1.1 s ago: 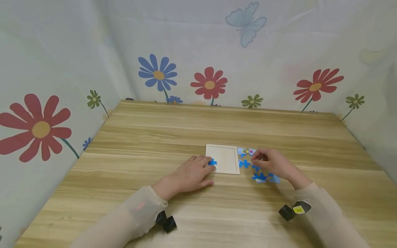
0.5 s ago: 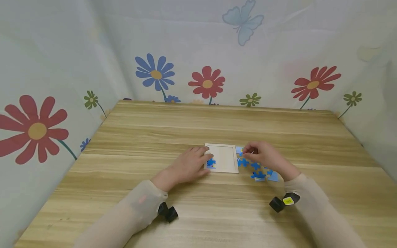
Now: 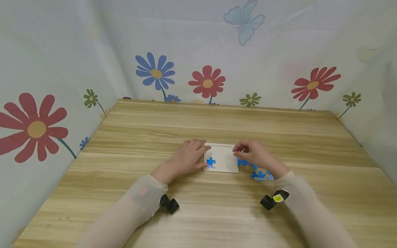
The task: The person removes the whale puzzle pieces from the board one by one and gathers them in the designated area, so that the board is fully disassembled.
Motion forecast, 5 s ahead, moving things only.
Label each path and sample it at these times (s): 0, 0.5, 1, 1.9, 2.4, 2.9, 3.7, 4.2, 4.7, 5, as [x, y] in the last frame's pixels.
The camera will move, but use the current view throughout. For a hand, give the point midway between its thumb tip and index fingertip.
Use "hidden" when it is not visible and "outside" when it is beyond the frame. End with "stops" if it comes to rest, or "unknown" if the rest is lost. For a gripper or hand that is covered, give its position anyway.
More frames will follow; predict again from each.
blue corner puzzle piece: [211, 163] [211, 163] [211, 163] [210, 162] [210, 162] [213, 160] [230, 159] [241, 164] [244, 171] [244, 173]
right hand: [230, 153] [219, 155] [211, 157] [209, 158] [209, 156] [211, 153] [228, 153] [237, 157] [241, 163] [240, 166]

